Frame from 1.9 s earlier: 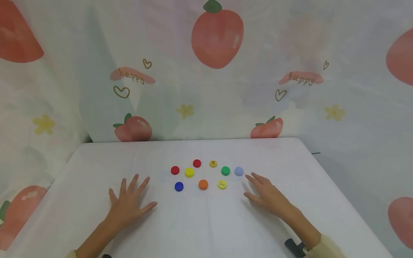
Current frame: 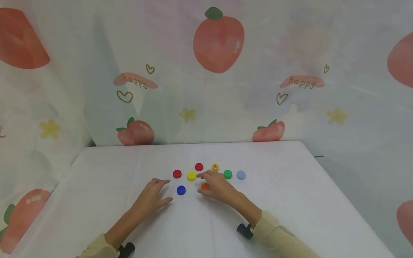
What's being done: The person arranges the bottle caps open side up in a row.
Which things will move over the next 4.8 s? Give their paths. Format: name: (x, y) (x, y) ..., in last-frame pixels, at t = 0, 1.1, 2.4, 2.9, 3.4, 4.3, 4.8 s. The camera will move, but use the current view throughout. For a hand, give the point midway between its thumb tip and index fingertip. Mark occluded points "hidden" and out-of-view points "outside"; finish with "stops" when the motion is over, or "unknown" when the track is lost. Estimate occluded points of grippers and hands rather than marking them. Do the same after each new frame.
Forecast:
dark blue bottle cap: (181, 190) (181, 190) (180, 190) (175, 192) (173, 195) (167, 200) (170, 203)
left hand: (179, 190) (185, 188) (186, 191) (181, 192) (181, 195) (175, 201) (177, 203)
right hand: (205, 184) (190, 189) (188, 190) (184, 193) (182, 196) (178, 200) (177, 203)

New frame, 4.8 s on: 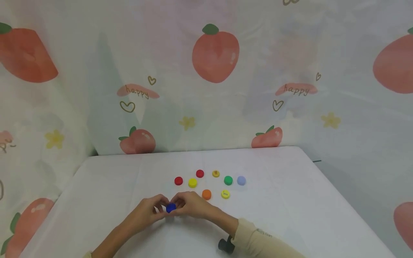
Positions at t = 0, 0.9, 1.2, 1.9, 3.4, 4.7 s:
dark blue bottle cap: (171, 208) (167, 217) (168, 221) stops
left hand: (178, 208) (174, 217) (174, 220) (173, 222) (188, 199) (207, 196)
right hand: (178, 208) (176, 217) (176, 221) (176, 221) (198, 202) (216, 193)

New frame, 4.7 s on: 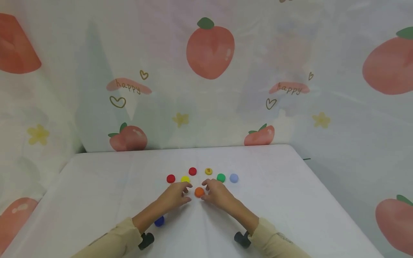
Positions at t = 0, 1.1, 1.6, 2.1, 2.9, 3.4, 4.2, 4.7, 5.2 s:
orange bottle cap: (199, 192) (199, 192) (198, 193) (194, 195) (188, 199) (183, 203) (183, 205) (180, 210) (177, 215)
left hand: (200, 194) (205, 192) (204, 193) (201, 195) (194, 199) (193, 203) (192, 207) (188, 211) (184, 215)
right hand: (209, 191) (208, 193) (206, 195) (202, 196) (197, 200) (193, 202) (192, 206) (188, 212) (185, 216)

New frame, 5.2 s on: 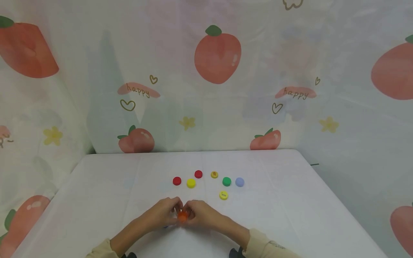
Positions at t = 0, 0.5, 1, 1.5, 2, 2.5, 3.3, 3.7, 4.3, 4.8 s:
left hand: (190, 216) (188, 216) (189, 215) (188, 204) (183, 197) (181, 190) (182, 184) stops
right hand: (190, 217) (189, 219) (189, 218) (194, 209) (194, 199) (191, 187) (190, 180) stops

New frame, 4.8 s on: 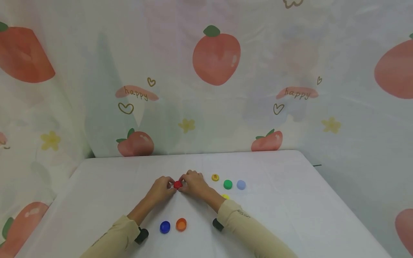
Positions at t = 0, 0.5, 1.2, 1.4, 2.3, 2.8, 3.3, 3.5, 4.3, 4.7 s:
red bottle cap: (177, 185) (178, 185) (180, 185) (182, 188) (186, 194) (189, 196) (190, 195) (192, 196) (197, 206) (197, 213)
left hand: (183, 186) (183, 186) (185, 186) (187, 188) (193, 193) (195, 196) (198, 196) (199, 198) (203, 205) (204, 211)
right hand: (187, 185) (187, 186) (190, 186) (191, 189) (196, 195) (198, 197) (201, 196) (202, 196) (206, 207) (205, 212)

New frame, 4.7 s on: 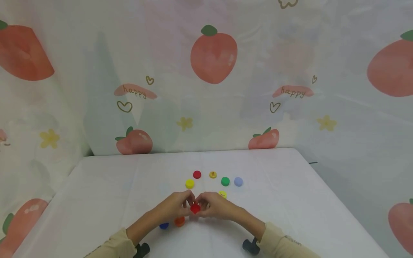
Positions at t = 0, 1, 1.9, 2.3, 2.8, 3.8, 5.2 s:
red bottle cap: (195, 209) (193, 216) stops
left hand: (202, 207) (203, 211) (203, 210) (198, 198) (194, 189) (195, 185) (195, 185)
right hand: (203, 208) (201, 217) (201, 214) (202, 204) (203, 187) (200, 185) (198, 186)

